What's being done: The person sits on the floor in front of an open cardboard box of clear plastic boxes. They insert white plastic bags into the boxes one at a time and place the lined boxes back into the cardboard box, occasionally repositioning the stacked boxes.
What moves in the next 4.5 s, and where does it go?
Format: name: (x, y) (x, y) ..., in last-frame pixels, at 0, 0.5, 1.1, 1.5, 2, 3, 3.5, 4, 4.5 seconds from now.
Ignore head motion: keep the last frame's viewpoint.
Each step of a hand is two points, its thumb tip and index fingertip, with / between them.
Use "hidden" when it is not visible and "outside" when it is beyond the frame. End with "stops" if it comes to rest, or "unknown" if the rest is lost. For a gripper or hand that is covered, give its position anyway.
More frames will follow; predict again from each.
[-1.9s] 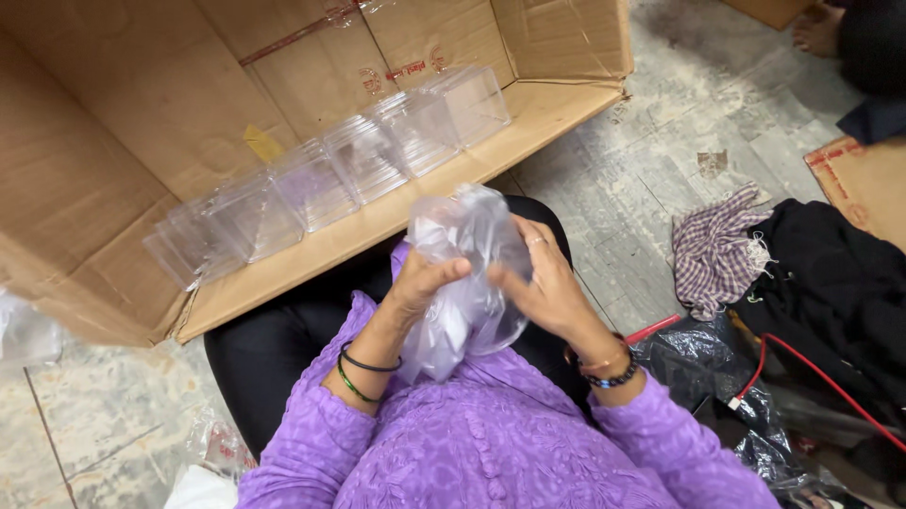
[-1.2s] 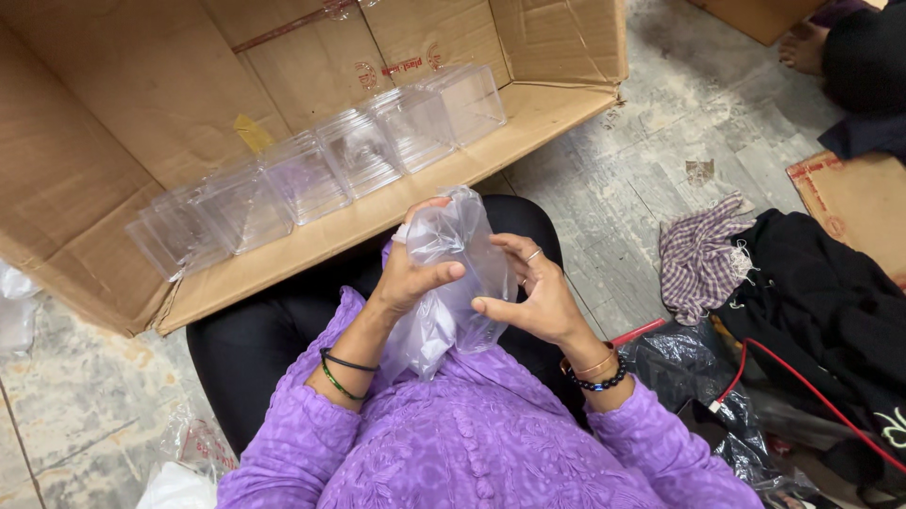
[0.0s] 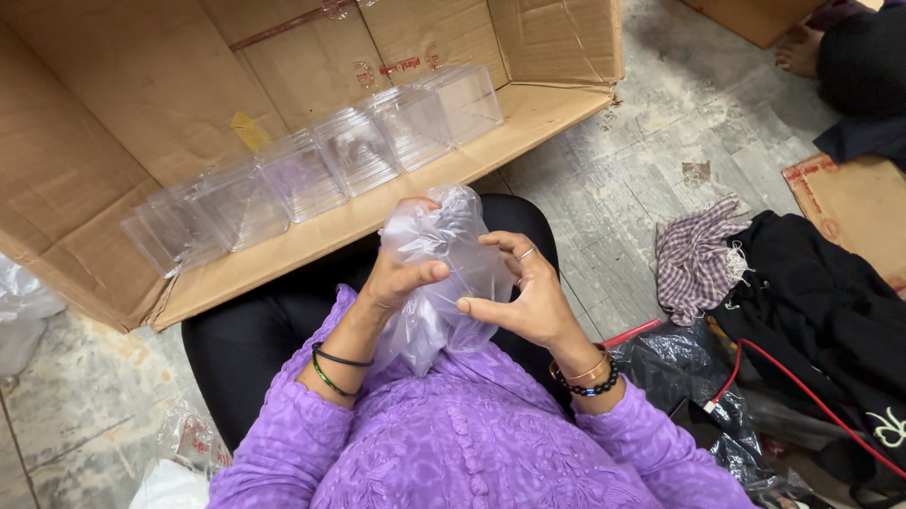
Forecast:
bunch of white plastic bags: (415, 329) (418, 333) (425, 335) (425, 323) (425, 328) (424, 320) (368, 340) (268, 388) (255, 432)
clear plastic box in a bag: (450, 254) (450, 257) (475, 250) (481, 244) (480, 249) (492, 241) (571, 217) (690, 60) (690, 60)
clear plastic box: (464, 103) (464, 103) (464, 103) (464, 103) (464, 103) (464, 103) (464, 103) (471, 97) (481, 68)
left hand: (443, 275)/(434, 210) (455, 276)/(440, 211) (475, 287)/(465, 203) (485, 293)/(477, 202) (477, 302)/(480, 227) (493, 238)/(479, 194) (376, 253)/(389, 256) (290, 288)/(298, 293) (263, 341)/(272, 346)
right hand: (464, 308)/(482, 242) (459, 301)/(485, 234) (496, 299)/(503, 232) (492, 305)/(514, 251) (487, 310)/(505, 249) (499, 288)/(512, 229) (559, 243)/(581, 204) (491, 117)/(484, 65) (491, 108)/(491, 52)

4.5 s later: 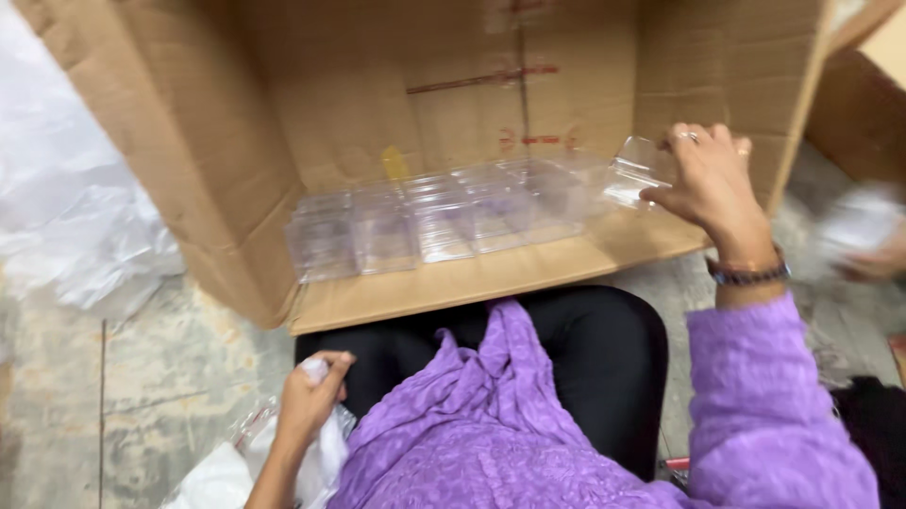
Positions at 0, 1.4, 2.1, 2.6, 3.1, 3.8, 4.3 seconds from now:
bunch of white plastic bags: (319, 445) (296, 436) (292, 421) (288, 426) (308, 421) (292, 343) (290, 341)
clear plastic box: (323, 243) (323, 243) (348, 235) (337, 236) (445, 129) (509, 234) (508, 235)
clear plastic box: hidden hidden hidden hidden hidden (563, 189) (579, 201)
left hand: (348, 357)/(352, 363) (358, 351)/(359, 356) (362, 353)/(361, 357) (359, 354)/(358, 358) (357, 345)/(354, 342) (396, 280)/(373, 254) (394, 279)/(372, 256)
right hand: (629, 206)/(645, 158) (374, 243)/(358, 192) (353, 260)/(337, 203) (345, 254)/(324, 200) (474, 169)/(446, 68) (518, 259)/(495, 203) (592, 227)/(580, 175)

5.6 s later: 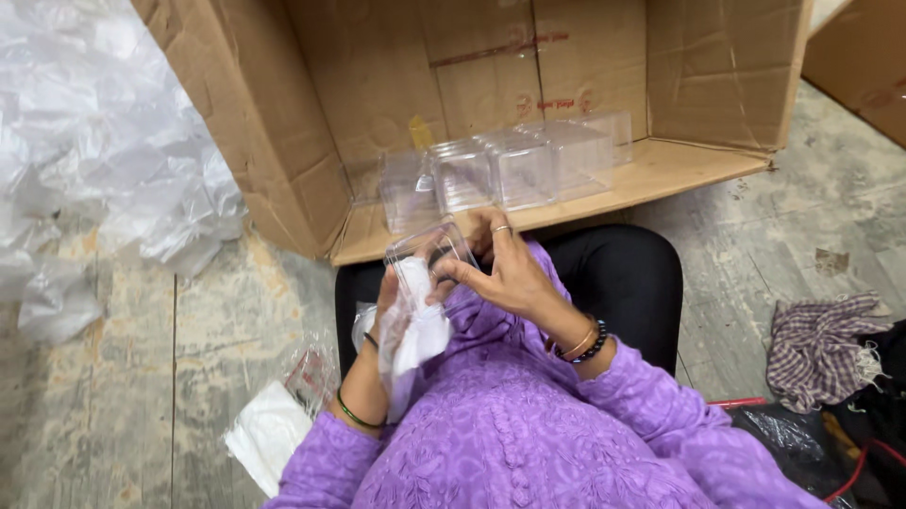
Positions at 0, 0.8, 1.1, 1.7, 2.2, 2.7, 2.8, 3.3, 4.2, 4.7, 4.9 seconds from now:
bunch of white plastic bags: (413, 332) (426, 375) (423, 381) (413, 381) (412, 369) (415, 387) (416, 388) (408, 394) (403, 381) (352, 301) (365, 294)
clear plastic box: (430, 257) (453, 280) (460, 285) (448, 287) (450, 299) (447, 296) (448, 296) (444, 304) (436, 295) (405, 254) (421, 249)
left hand: (388, 275)/(442, 243) (436, 316)/(441, 246) (452, 328)/(440, 253) (457, 327)/(436, 252) (430, 276)/(454, 262) (457, 343)/(436, 256) (461, 340)/(440, 252) (459, 348)/(431, 260) (445, 325)/(425, 251) (411, 227)/(387, 224) (427, 221)/(402, 216)
right hand: (450, 268)/(470, 216) (482, 285)/(484, 250) (481, 289)/(486, 243) (468, 344)/(480, 257) (475, 354)/(464, 269) (480, 349)/(468, 278) (481, 349)/(468, 277) (469, 360)/(461, 293) (459, 351)/(451, 279) (490, 221)/(465, 183) (482, 211)/(470, 184)

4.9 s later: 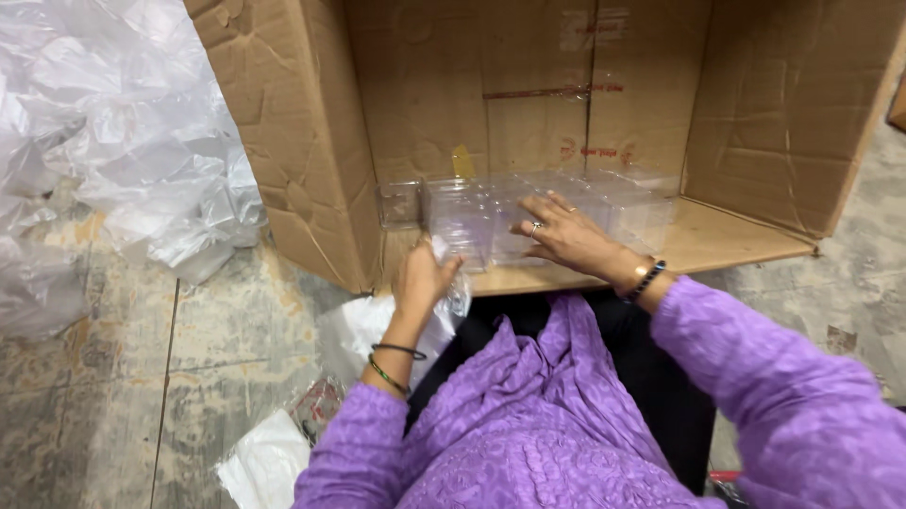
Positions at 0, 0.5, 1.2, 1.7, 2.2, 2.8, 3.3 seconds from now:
bunch of white plastic bags: (389, 325) (392, 341) (412, 352) (395, 332) (453, 436) (416, 414) (452, 433)
clear plastic box: (450, 283) (460, 284) (430, 243) (446, 237) (478, 329) (459, 341) (483, 338)
clear plastic lid: (402, 204) (397, 205) (495, 287) (558, 310) (506, 327) (627, 365) (513, 340)
left hand: (464, 256)/(436, 247) (468, 268)/(437, 246) (447, 266)/(429, 249) (449, 250)/(426, 248) (505, 376)/(487, 291) (426, 326)/(460, 295) (485, 365)/(476, 299)
right hand: (523, 254)/(516, 225) (399, 215)/(395, 189) (517, 284)/(512, 235) (577, 317)/(583, 279) (506, 357)/(510, 291) (649, 319)/(634, 308) (506, 381)/(511, 307)

